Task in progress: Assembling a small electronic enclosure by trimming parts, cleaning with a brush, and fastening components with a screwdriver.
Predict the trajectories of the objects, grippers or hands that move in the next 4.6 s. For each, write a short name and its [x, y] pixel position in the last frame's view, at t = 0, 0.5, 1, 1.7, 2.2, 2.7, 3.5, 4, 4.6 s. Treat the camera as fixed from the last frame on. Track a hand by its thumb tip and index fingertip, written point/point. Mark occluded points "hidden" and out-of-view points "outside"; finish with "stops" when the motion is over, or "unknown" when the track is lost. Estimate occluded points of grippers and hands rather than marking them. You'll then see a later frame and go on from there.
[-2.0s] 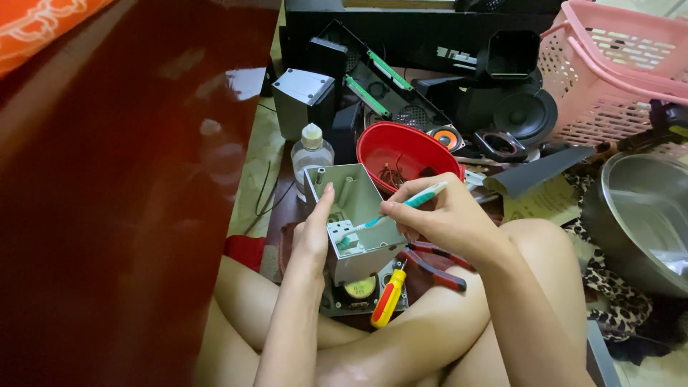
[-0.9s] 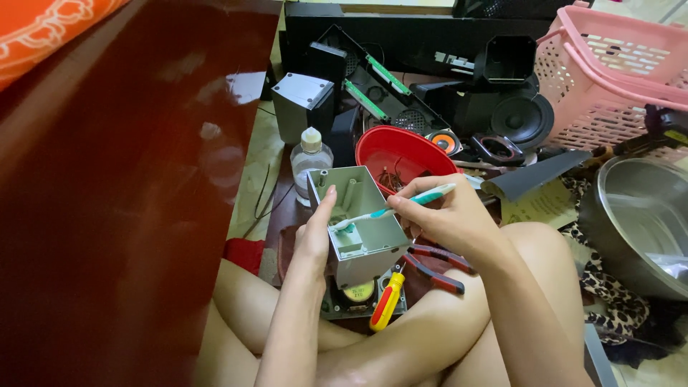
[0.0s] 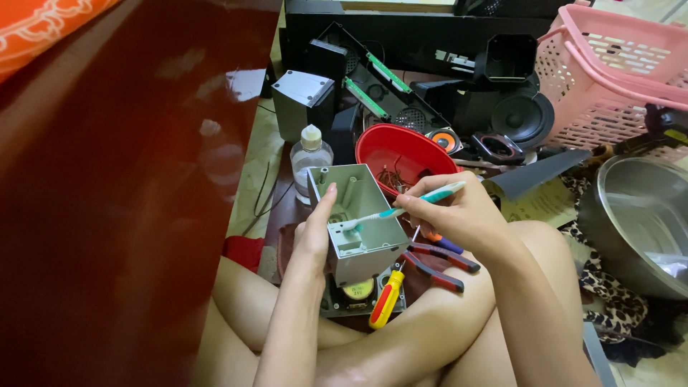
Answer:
gray plastic speaker enclosure: [357, 224] [357, 222] [361, 226] [374, 230] [371, 229] [363, 224] [375, 232] [378, 233] [381, 234]
white and teal toothbrush: [404, 207] [399, 201] [397, 208] [396, 207] [400, 213] [396, 215] [396, 211] [411, 193] [408, 188]
left hand: [350, 175]/[333, 212] [354, 172]/[336, 210] [357, 174]/[337, 213] [374, 180]/[343, 216] [351, 195]/[357, 216] [365, 178]/[336, 215] [379, 189]/[347, 216] [388, 190]/[354, 214] [394, 193]/[359, 217]
right hand: [407, 205]/[398, 209] [397, 204]/[390, 201] [392, 209]/[388, 209] [384, 206]/[384, 216] [385, 192]/[386, 223] [385, 206]/[377, 225] [389, 195]/[390, 228] [404, 179]/[403, 197] [404, 177]/[407, 178]

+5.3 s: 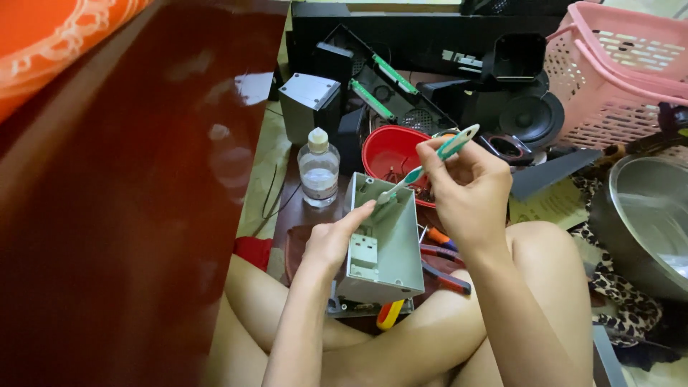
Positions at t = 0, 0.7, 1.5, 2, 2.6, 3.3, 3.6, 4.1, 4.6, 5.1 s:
white and teal toothbrush: [426, 168] [399, 173] [399, 158] [422, 159] [429, 159] [455, 164] [457, 161] [457, 161] [447, 170] [411, 186]
left hand: [395, 202]/[359, 223] [386, 196]/[353, 222] [384, 198]/[353, 223] [371, 185]/[348, 216] [379, 183]/[352, 218] [405, 198]/[354, 226] [407, 204]/[355, 228] [406, 206]/[355, 226] [393, 197]/[346, 223] [394, 194]/[350, 222]
right hand: [419, 148]/[419, 146] [393, 157]/[395, 153] [393, 141]/[397, 138] [432, 136]/[433, 140] [430, 128]/[430, 142] [459, 135]/[448, 156] [463, 130]/[449, 150] [463, 132]/[452, 150] [453, 152]/[449, 157] [400, 187]/[397, 184]

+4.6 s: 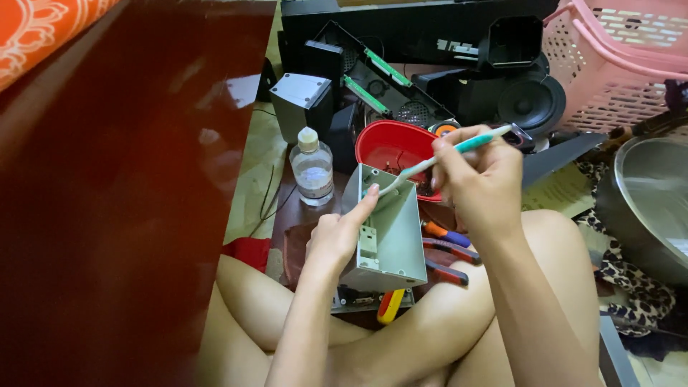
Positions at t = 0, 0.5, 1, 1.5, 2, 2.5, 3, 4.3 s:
gray plastic speaker enclosure: [384, 229] [385, 226] [384, 226] [377, 226] [372, 227] stops
white and teal toothbrush: [437, 160] [402, 178] [400, 189] [395, 207] [393, 199] [391, 204] [396, 202] [401, 196]
left hand: [385, 190]/[343, 218] [386, 186]/[347, 217] [384, 188]/[347, 219] [377, 184]/[344, 220] [371, 181]/[337, 221] [367, 181]/[332, 221] stops
right hand: [443, 141]/[439, 147] [391, 180]/[389, 177] [385, 177]/[385, 189] [380, 217]/[375, 207] [385, 206]/[379, 200] [390, 196]/[379, 204] [406, 181]/[393, 199] [409, 177]/[402, 184]

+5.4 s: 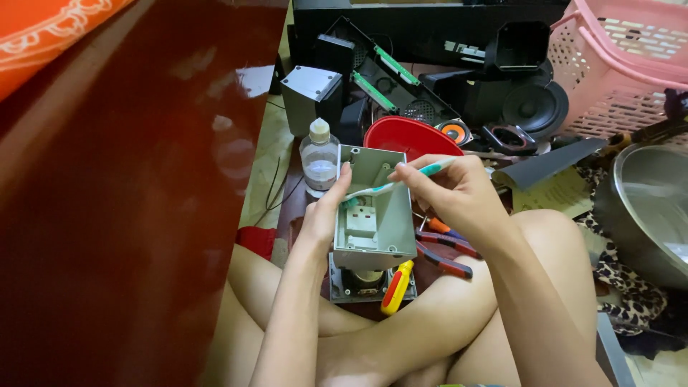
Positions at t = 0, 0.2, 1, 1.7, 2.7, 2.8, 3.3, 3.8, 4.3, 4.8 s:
white and teal toothbrush: [400, 182] [393, 189] [392, 188] [400, 180] [416, 177] [414, 181] [418, 179] [417, 177] [416, 188] [406, 195]
left hand: [369, 156]/[351, 189] [366, 157]/[342, 195] [360, 159]/[338, 205] [379, 169]/[345, 205] [383, 172]/[352, 205] [381, 172]/[352, 204] [382, 172]/[351, 205] [382, 174]/[349, 205] [383, 172]/[348, 205] [382, 176]/[343, 207]
right hand: [401, 171]/[395, 181] [391, 182]/[381, 187] [390, 180]/[379, 186] [413, 152]/[409, 173] [437, 148]/[425, 160] [431, 153]/[420, 166] [438, 147]/[427, 159] [435, 151]/[428, 164] [426, 159]/[424, 175] [406, 175]/[404, 186]

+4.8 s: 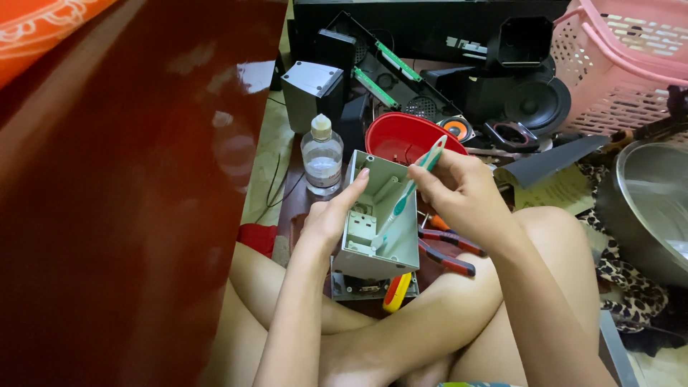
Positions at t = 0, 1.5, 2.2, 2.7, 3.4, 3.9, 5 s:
white and teal toothbrush: [411, 192] [425, 175] [417, 178] [419, 177] [415, 181] [411, 189] [405, 193]
right hand: [411, 172]/[408, 184] [434, 151]/[424, 169] [419, 158]/[412, 175] [426, 156]/[419, 172] [416, 163]/[410, 178] [412, 170]/[406, 184] [412, 171]/[404, 183]

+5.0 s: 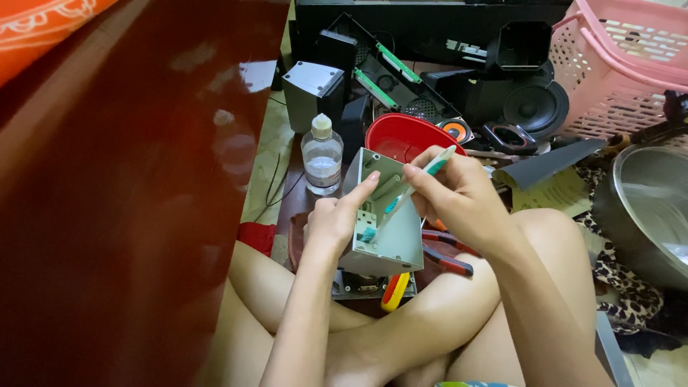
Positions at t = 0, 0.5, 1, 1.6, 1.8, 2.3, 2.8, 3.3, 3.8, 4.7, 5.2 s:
white and teal toothbrush: [406, 195] [415, 192] [403, 191] [399, 197] [404, 196] [402, 200] [413, 197] [433, 196] [431, 195] [440, 197] [417, 207]
right hand: [413, 173]/[406, 185] [425, 178]/[425, 177] [417, 156]/[408, 183] [412, 158]/[404, 189] [424, 152]/[411, 182] [420, 157]/[411, 184] [436, 146]/[422, 177] [460, 133]/[440, 169] [455, 131]/[434, 170] [463, 131]/[444, 170] [426, 157]/[423, 192]

